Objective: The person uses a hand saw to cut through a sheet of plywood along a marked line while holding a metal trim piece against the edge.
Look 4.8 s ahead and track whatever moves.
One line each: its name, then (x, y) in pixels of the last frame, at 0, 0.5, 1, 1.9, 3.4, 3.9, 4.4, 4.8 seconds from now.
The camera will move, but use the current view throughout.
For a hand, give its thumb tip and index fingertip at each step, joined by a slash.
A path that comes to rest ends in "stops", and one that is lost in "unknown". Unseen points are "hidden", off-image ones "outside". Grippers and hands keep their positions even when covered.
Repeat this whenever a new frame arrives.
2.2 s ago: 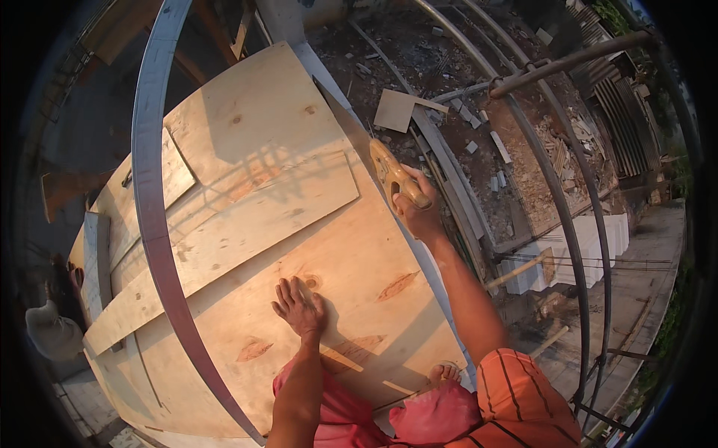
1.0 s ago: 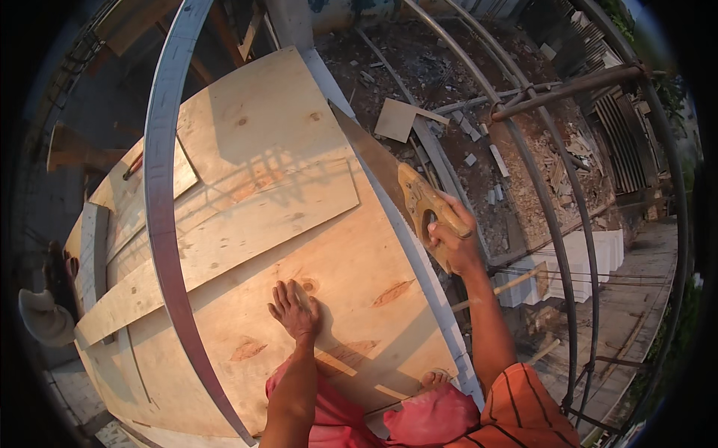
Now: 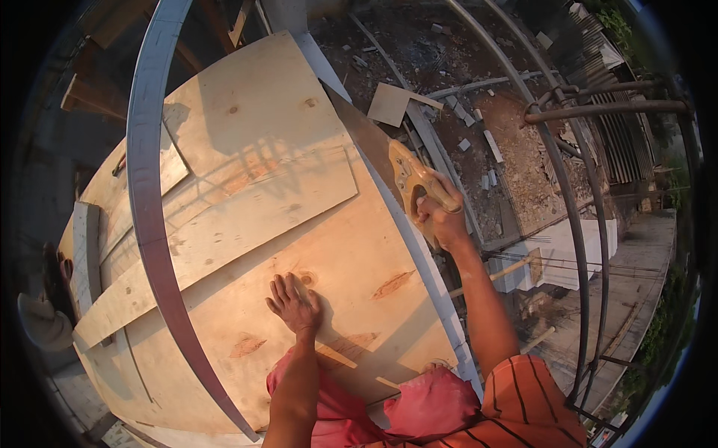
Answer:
hand saw with wooden handle: (388, 157) (383, 142) (383, 130) (384, 133) (362, 126) (400, 197) (406, 205) (394, 178)
right hand: (423, 198)/(421, 170) (414, 192)/(414, 165) (411, 179)/(410, 153) (415, 178)/(414, 153) (381, 160)/(383, 137) (434, 252)/(434, 218) (438, 261)/(440, 229) (428, 228)/(427, 198)

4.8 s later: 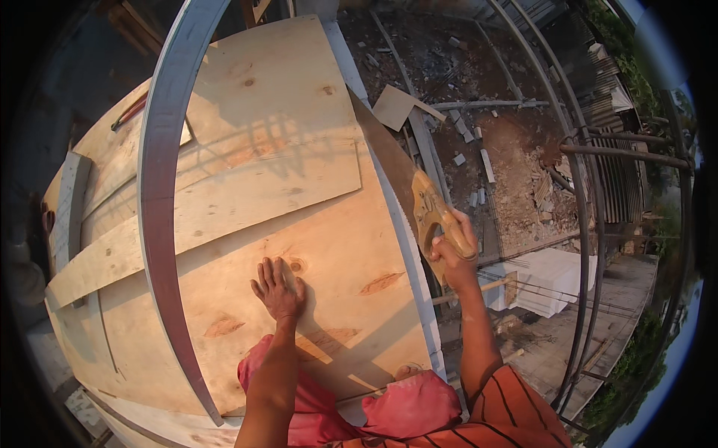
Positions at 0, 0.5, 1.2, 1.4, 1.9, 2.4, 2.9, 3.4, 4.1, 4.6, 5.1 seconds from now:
hand saw with wooden handle: (408, 179) (407, 188) (402, 171) (394, 137) (391, 128) (399, 135) (397, 129) (395, 133) (426, 229) (418, 228) (417, 223)
right hand: (432, 234)/(436, 204) (423, 243)/(429, 215) (419, 227)/(425, 200) (413, 189)/(417, 165) (406, 182)/(415, 159) (415, 193)/(422, 169) (408, 187)/(413, 165) (407, 196)/(415, 172) (441, 286)/(448, 256) (431, 282)/(438, 253) (427, 276)/(434, 245)

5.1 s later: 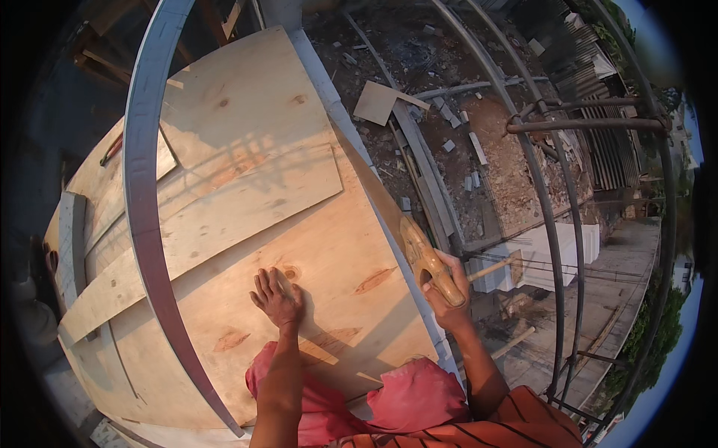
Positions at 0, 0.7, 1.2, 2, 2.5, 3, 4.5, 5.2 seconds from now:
hand saw with wooden handle: (399, 217) (374, 139) (369, 147) (407, 245) (391, 236) (359, 243) (369, 166) (405, 235)
right hand: (416, 268)/(420, 237) (386, 194)/(392, 167) (389, 207)/(393, 179) (430, 302)/(436, 272) (409, 306)/(420, 276) (358, 323)/(365, 293) (393, 222)/(398, 194) (428, 288)/(433, 260)

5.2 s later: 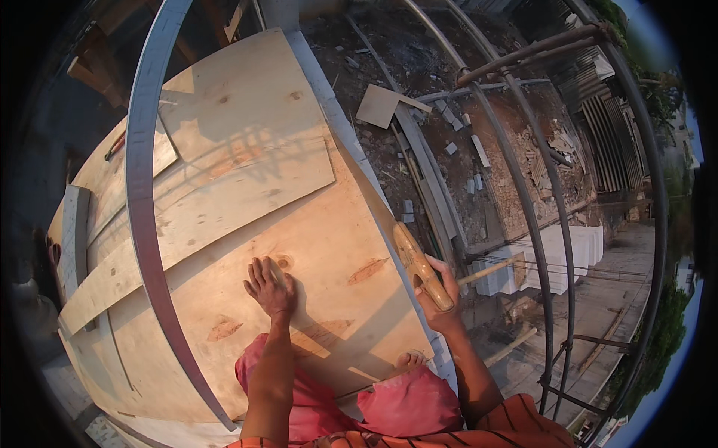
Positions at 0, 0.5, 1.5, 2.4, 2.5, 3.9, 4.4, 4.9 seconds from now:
hand saw with wooden handle: (392, 222) (384, 209) (343, 140) (362, 133) (358, 144) (389, 226) (392, 241) (395, 256)
left hand: (285, 276)/(266, 259) (287, 276)/(267, 259) (269, 326)/(225, 305) (275, 318)/(230, 294) (274, 319)/(229, 295) (262, 326)/(221, 307) (257, 324)/(222, 306) (251, 322)/(218, 301)
right hand: (416, 276)/(421, 247) (411, 264)/(416, 235) (363, 177)/(377, 155) (381, 165)/(381, 152) (380, 171)/(381, 157) (425, 272)/(424, 247) (423, 289)/(424, 265) (418, 300)/(423, 276)

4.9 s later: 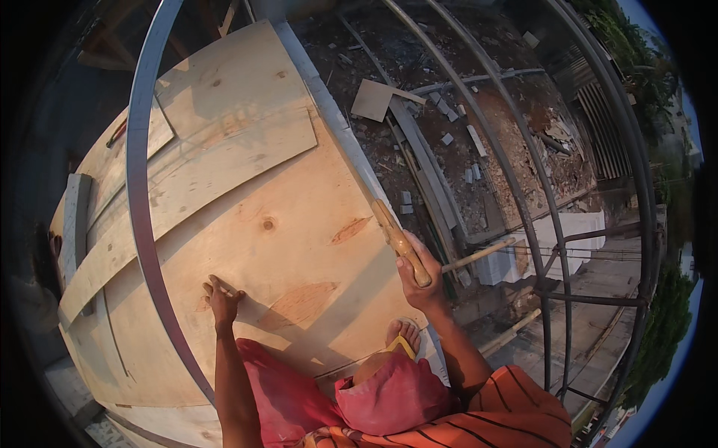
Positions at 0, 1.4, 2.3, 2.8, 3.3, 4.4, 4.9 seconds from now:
hand saw with wooden handle: (374, 202) (356, 120) (394, 205) (357, 169) (388, 216) stops
left hand: (241, 295)/(209, 274) (252, 285)/(220, 264) (238, 288)/(208, 269) (237, 291)/(207, 271) (242, 292)/(211, 269) (247, 298)/(214, 275) (248, 293)/(216, 272)
right hand: (399, 248)/(403, 222) (363, 141)/(370, 127) (418, 258)/(419, 242) (374, 214)/(382, 187) (410, 271)/(420, 242) (409, 272)/(417, 246) (410, 267)/(418, 237)

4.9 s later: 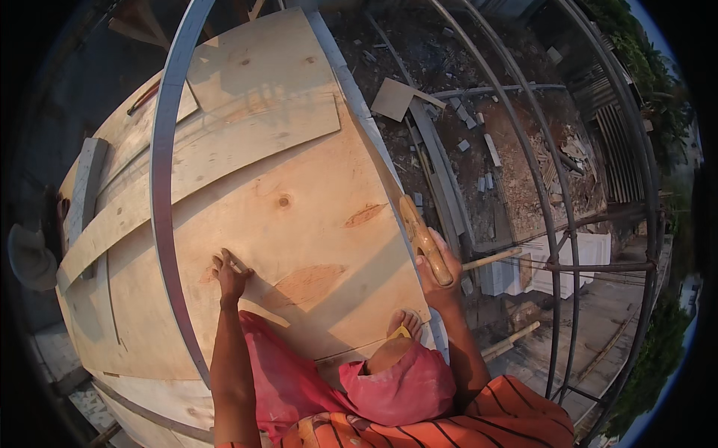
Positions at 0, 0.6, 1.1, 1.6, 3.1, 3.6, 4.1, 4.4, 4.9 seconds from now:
hand saw with wooden handle: (399, 197) (408, 193) (402, 204) (385, 151) (368, 114) (366, 124) (372, 156) (371, 162) (363, 133)
left hand: (251, 274)/(221, 251) (403, 291)/(415, 282) (424, 300)/(428, 287) (286, 280)/(258, 239) (278, 276)/(236, 249) (272, 278)/(233, 254) (267, 283)/(227, 257) (262, 282)/(223, 258) (262, 275)/(224, 253)
right hand: (416, 253)/(426, 224) (420, 242)/(434, 210) (415, 261)/(424, 233) (397, 181)/(401, 165) (381, 141)/(386, 127) (390, 156)/(389, 141) (400, 200)/(398, 182) (396, 205)/(396, 186) (387, 171)/(388, 155)

